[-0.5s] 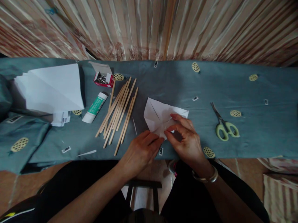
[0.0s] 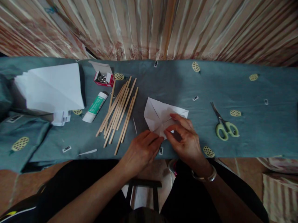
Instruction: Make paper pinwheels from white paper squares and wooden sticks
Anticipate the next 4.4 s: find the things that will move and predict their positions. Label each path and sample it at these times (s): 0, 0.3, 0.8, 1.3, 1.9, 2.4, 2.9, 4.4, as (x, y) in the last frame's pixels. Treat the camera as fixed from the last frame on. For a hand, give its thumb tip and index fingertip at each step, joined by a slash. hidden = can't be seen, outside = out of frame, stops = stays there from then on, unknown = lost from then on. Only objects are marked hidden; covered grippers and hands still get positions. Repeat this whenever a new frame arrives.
white paper pinwheel: (162, 120) (162, 121) (163, 121) (163, 120) (164, 123) (163, 116) (160, 118) (173, 130)
left hand: (160, 145)/(164, 140) (161, 145)/(163, 140) (161, 144)/(163, 141) (160, 144)/(162, 142) (158, 143)/(161, 141) (148, 128)/(156, 124) (166, 140)/(167, 135) (170, 157)/(179, 151)
right hand: (167, 131)/(167, 133) (167, 131)/(164, 128) (166, 135)/(159, 126) (168, 134)/(158, 127) (178, 113)/(177, 102) (180, 112)/(176, 100) (189, 115)/(184, 107) (177, 138)/(174, 139)

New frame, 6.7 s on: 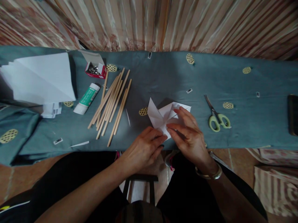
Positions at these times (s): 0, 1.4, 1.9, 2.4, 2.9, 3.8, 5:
left hand: (162, 146)/(169, 139) (163, 143)/(166, 139) (163, 142)/(165, 140) (146, 124)/(154, 121) (167, 149)/(169, 144) (158, 145)/(159, 143) (159, 148)/(164, 141)
right hand: (170, 130)/(165, 128) (173, 132)/(162, 124) (184, 110)/(181, 95) (186, 118)/(186, 108) (193, 126)/(188, 114) (189, 134)/(177, 124) (170, 128)/(167, 129)

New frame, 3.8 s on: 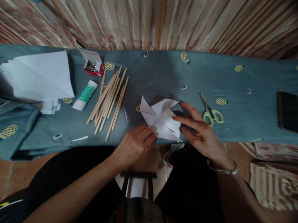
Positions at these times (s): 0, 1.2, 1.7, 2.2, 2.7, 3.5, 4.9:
left hand: (154, 139)/(155, 137) (155, 141)/(159, 135) stops
right hand: (183, 128)/(172, 119) (166, 123)/(163, 123) (162, 123)/(160, 122) (163, 122)/(159, 120) (166, 123)/(157, 121) (164, 124)/(157, 122) (162, 125)/(155, 119)

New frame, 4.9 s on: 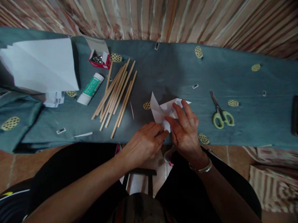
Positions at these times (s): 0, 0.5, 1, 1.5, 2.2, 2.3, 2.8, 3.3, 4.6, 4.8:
white paper pinwheel: (166, 115) (167, 114) (166, 115) (167, 115) (166, 115) (166, 114) (165, 117) (169, 115) (180, 108) (178, 108)
left hand: (163, 139)/(167, 136) (164, 140)/(168, 134) (164, 140)/(168, 134) (165, 140)/(169, 133) (166, 140)/(169, 134) (165, 140)/(169, 133) (153, 125)/(152, 117) (154, 120)/(147, 103) (183, 118)/(176, 109) (184, 118)/(178, 110)
right hand: (170, 124)/(163, 117) (173, 123)/(165, 118) (172, 124)/(164, 117) (175, 123)/(165, 115) (176, 126)/(166, 116) (175, 125)/(165, 117) (174, 126)/(164, 117) (184, 121)/(181, 104) (184, 120)/(182, 121) (184, 120)/(181, 120)

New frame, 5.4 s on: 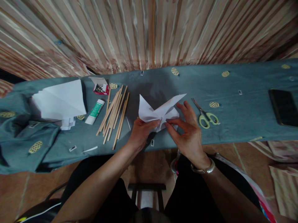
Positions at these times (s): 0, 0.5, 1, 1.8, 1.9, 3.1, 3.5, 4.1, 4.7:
white paper pinwheel: (160, 116) (160, 116) (161, 117) (151, 113) (150, 115) (22, 101) (27, 102) (38, 101) (81, 104)
left hand: (163, 121)/(160, 115) (163, 121)/(160, 115) (163, 121)/(160, 115) (152, 116)/(150, 110) (151, 118)/(148, 112) (31, 106)/(15, 94) (34, 105)/(22, 96) (40, 104)/(35, 94) (82, 107)/(80, 100)
right hand: (169, 124)/(166, 125) (168, 123)/(165, 125) (168, 124)/(165, 125) (174, 125)/(170, 122) (181, 117)/(177, 115) (99, 88)/(102, 90) (98, 87)/(101, 89) (101, 90)/(102, 93) (137, 109)/(138, 110)

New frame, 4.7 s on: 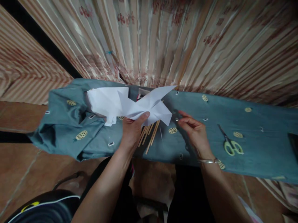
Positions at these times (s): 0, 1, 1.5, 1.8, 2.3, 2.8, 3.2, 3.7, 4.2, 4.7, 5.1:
white paper pinwheel: (148, 110) (190, 125) (169, 109) (173, 111) (178, 116) (179, 117) (186, 121) (197, 128) (199, 130) (200, 131) (202, 132)
small metal thumbtack: (177, 120) (190, 135) (185, 135) (185, 135) hidden hidden hidden hidden (202, 137) stops
left hand: (151, 113)/(146, 106) (194, 128)/(189, 123) (176, 112)/(170, 107) (177, 115)/(171, 109) (181, 119)/(176, 115) (181, 120)/(176, 114) (186, 124)/(184, 120) (198, 131)/(196, 129) (200, 135)/(198, 134) (198, 136)/(197, 136) (198, 136)/(200, 136)
right hand: (178, 122)/(177, 123) (197, 139)/(194, 137) (207, 133)/(203, 131) (188, 135)/(184, 134) (185, 138)/(181, 135) (186, 143)/(182, 142) (194, 147)/(192, 145) (205, 142)/(201, 141) (205, 141)/(203, 138) stops

